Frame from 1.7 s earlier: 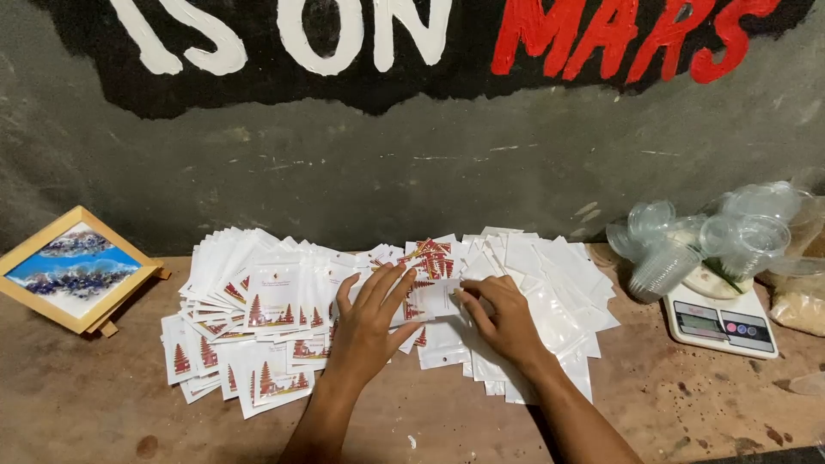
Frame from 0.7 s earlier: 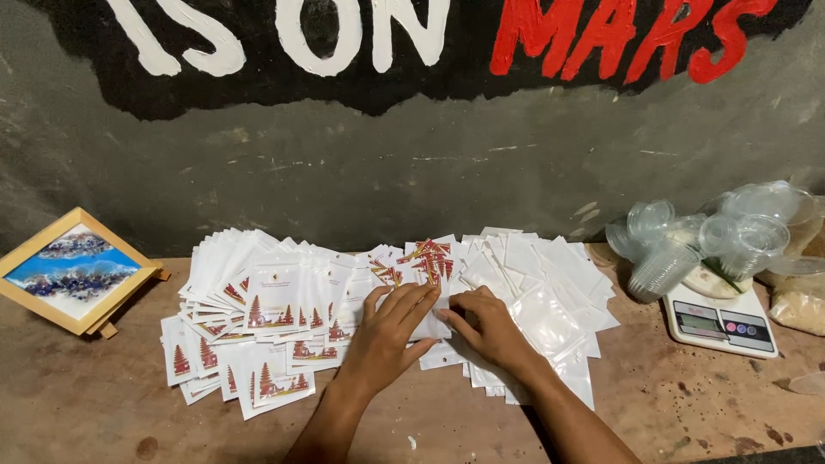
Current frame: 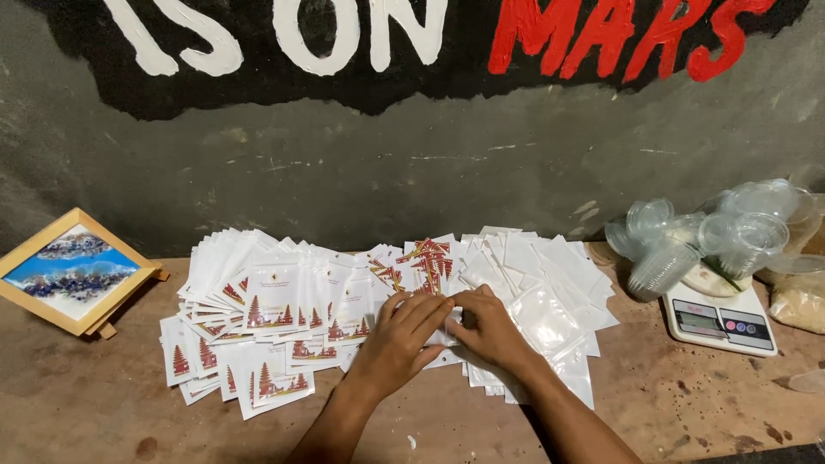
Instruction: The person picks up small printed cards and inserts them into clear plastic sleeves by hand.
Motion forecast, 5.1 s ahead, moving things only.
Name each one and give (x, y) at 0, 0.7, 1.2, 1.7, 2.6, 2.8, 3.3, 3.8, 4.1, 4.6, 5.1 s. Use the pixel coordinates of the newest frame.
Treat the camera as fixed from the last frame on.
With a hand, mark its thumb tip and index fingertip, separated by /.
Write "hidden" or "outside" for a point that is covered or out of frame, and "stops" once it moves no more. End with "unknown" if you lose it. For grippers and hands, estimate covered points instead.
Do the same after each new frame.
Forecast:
clear plastic sleeve with white backing: (423, 322) (429, 325) (420, 313) (426, 299) (426, 338) (431, 338) (434, 338) (429, 336) (424, 336) (420, 306) (294, 264)
small card with red temple print: (425, 324) (431, 327) (419, 315) (422, 302) (428, 348) (432, 349) (435, 345) (428, 345) (424, 347) (418, 318) (296, 275)
left hand: (441, 348)/(450, 304) (443, 354)/(456, 310) (436, 338)/(430, 285) (432, 322)/(405, 260) (418, 306)/(422, 296) (423, 311)/(430, 300) (420, 308)/(432, 299) (411, 299)/(422, 314) (406, 296)/(416, 317) (413, 304)/(395, 263) (287, 274)/(283, 248)
right hand: (443, 317)/(444, 316) (455, 326)/(447, 322) (441, 313)/(444, 301) (444, 308)/(448, 318) (439, 311)/(438, 296) (439, 311)/(434, 291) (439, 307)/(432, 309) (446, 300)/(431, 311) (450, 297)/(462, 322) (438, 310)/(436, 311) (448, 302)/(446, 274)

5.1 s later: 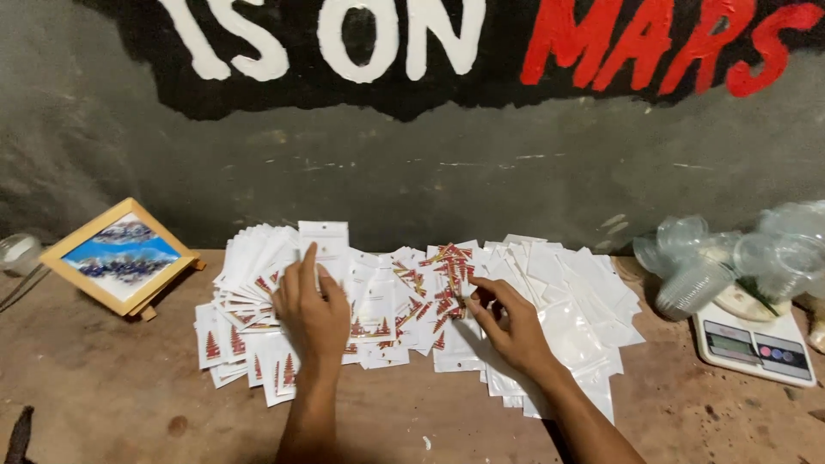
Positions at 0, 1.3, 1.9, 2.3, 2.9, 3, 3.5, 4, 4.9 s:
clear plastic sleeve with white backing: hidden hidden (565, 329) (559, 315) (504, 311) (496, 313) (446, 305) (458, 292) (450, 311)
left hand: (317, 269)/(314, 244) (346, 270)/(323, 249) (420, 301)/(420, 277) (435, 313)/(432, 294) (477, 362)/(471, 325) (474, 356)/(464, 315) (412, 289)/(408, 276) (433, 297)/(428, 287) (431, 302)/(428, 281)
right hand: (470, 306)/(469, 279) (477, 302)/(472, 287) (530, 319)/(568, 296) (569, 265)/(566, 267) (551, 268)/(540, 255) (540, 272)/(526, 261) (474, 306)/(477, 270) (465, 323)/(466, 306) (464, 323)/(467, 294)

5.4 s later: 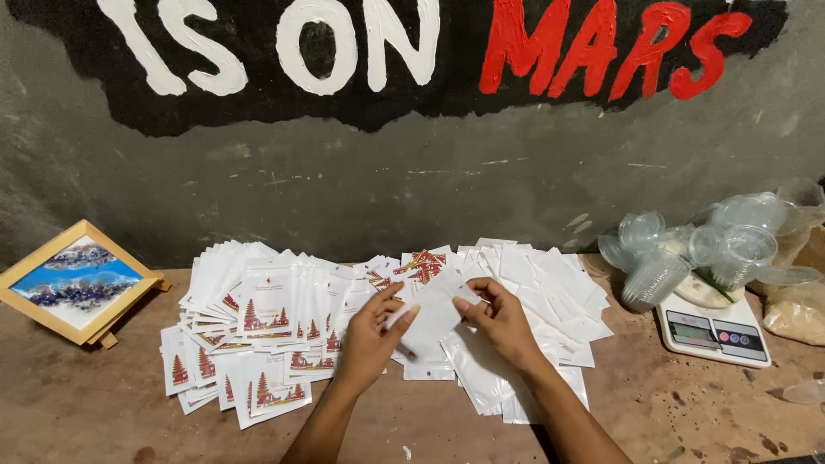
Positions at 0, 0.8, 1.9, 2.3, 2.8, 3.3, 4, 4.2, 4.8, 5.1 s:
clear plastic sleeve with white backing: (431, 313) (422, 302) (409, 325) (410, 328) (412, 329) (416, 334) (412, 329) (412, 331) (400, 319) (373, 299)
left hand: (412, 314)/(403, 283) (439, 337)/(422, 290) (439, 355)/(427, 298) (434, 350)/(431, 305) (443, 360)/(432, 298) (449, 360)/(436, 309) (438, 354)/(422, 295) (437, 353)/(426, 300) (424, 341)/(410, 289) (397, 309)/(376, 275)
right hand: (459, 302)/(463, 293) (438, 332)/(430, 313) (427, 341)/(456, 348) (428, 344)/(434, 349) (430, 337)/(442, 346) (432, 344)/(442, 340) (428, 352)/(418, 328) (429, 352)/(419, 329) (432, 335)/(421, 313) (446, 320)/(436, 300)

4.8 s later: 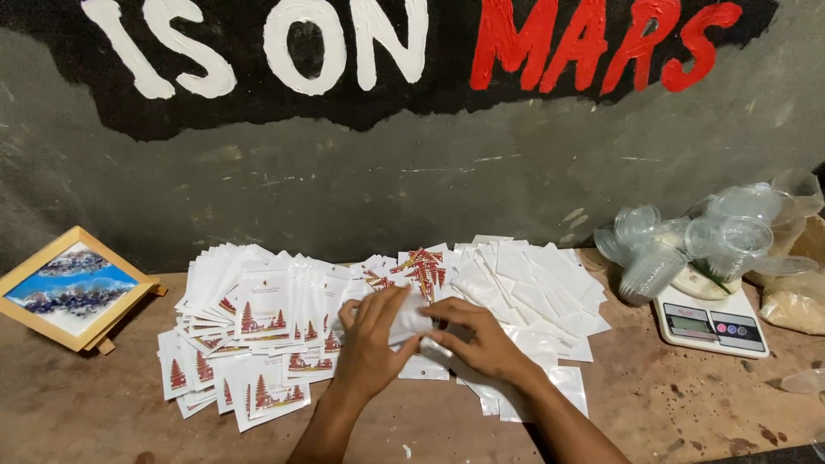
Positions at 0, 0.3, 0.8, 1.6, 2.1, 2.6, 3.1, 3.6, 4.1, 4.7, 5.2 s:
clear plastic sleeve with white backing: (397, 318) (369, 298) (376, 303) (383, 306) (393, 316) stops
small card with red temple print: hidden hidden (443, 309) (444, 302) (464, 300) (465, 285) (463, 274) (469, 295) (476, 288) (452, 298) (460, 297)
left hand: (422, 340)/(407, 288) (395, 309)/(373, 274) (402, 309)/(376, 272) (407, 318)/(381, 274) (419, 330)/(398, 281) (423, 338)/(406, 284) stops
right hand: (430, 333)/(418, 311) (444, 318)/(433, 298) (423, 326)/(433, 313) (447, 312)/(454, 298) (463, 314)/(461, 297) (460, 299)/(480, 271) (448, 321)/(463, 267) (473, 301)/(467, 295) (483, 280)/(497, 239) (446, 324)/(454, 290) (456, 323)/(466, 302)

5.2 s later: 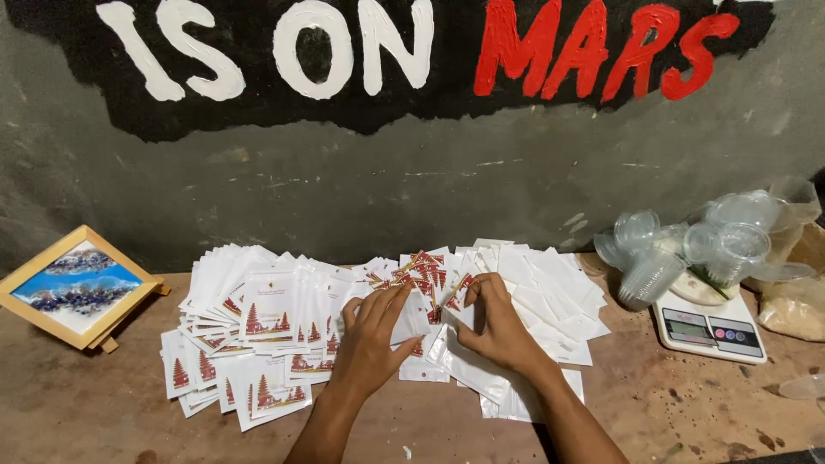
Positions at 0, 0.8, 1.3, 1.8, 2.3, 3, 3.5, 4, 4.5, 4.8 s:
small card with red temple print: (462, 299) (448, 303) (433, 313) (433, 315) stops
right hand: (458, 325)/(467, 304) (453, 323)/(453, 275) (435, 327)/(431, 302) (438, 333)/(430, 302) (437, 335)/(428, 307) (436, 337)/(428, 309) (436, 342)/(426, 309) (434, 341)/(430, 301) (453, 338)/(445, 273) (450, 322)/(451, 269)

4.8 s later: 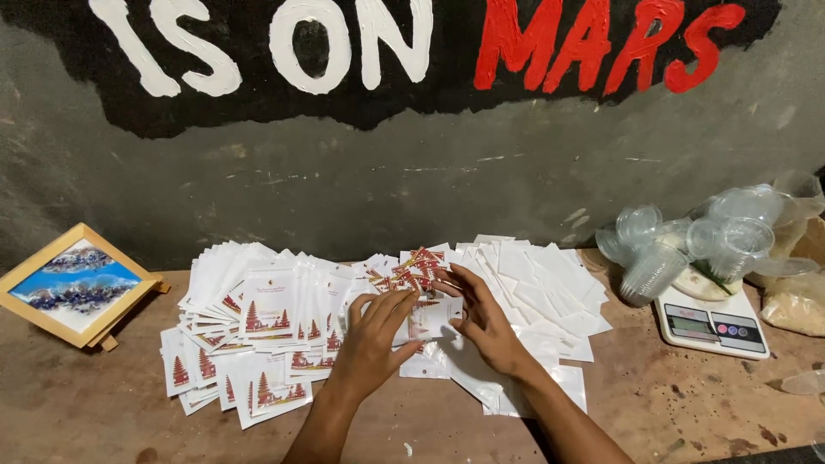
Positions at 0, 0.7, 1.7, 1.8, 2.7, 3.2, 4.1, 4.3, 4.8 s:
clear plastic sleeve with white backing: (398, 321) (403, 321) (410, 327) (410, 327) (422, 336) (424, 338) (426, 308) (437, 337) (421, 350)
small card with red temple print: (434, 318) (426, 318) (417, 327) (417, 327) (424, 337) (425, 340) (423, 315) (442, 348) (421, 361)
left hand: (421, 343)/(418, 297) (423, 343)/(417, 293) (431, 346)/(428, 305) (433, 347)/(429, 305) (443, 361)/(448, 316) (445, 365)/(451, 323) (418, 320)/(398, 270) (419, 316)/(419, 303) (415, 314)/(418, 311)
right hand: (450, 319)/(450, 266) (449, 304)/(446, 270) (431, 320)/(440, 339) (431, 321)/(429, 326) (451, 341)/(449, 334) (456, 343)/(455, 336) (444, 306)/(441, 320) (444, 307)/(438, 309) (434, 325)/(427, 317)

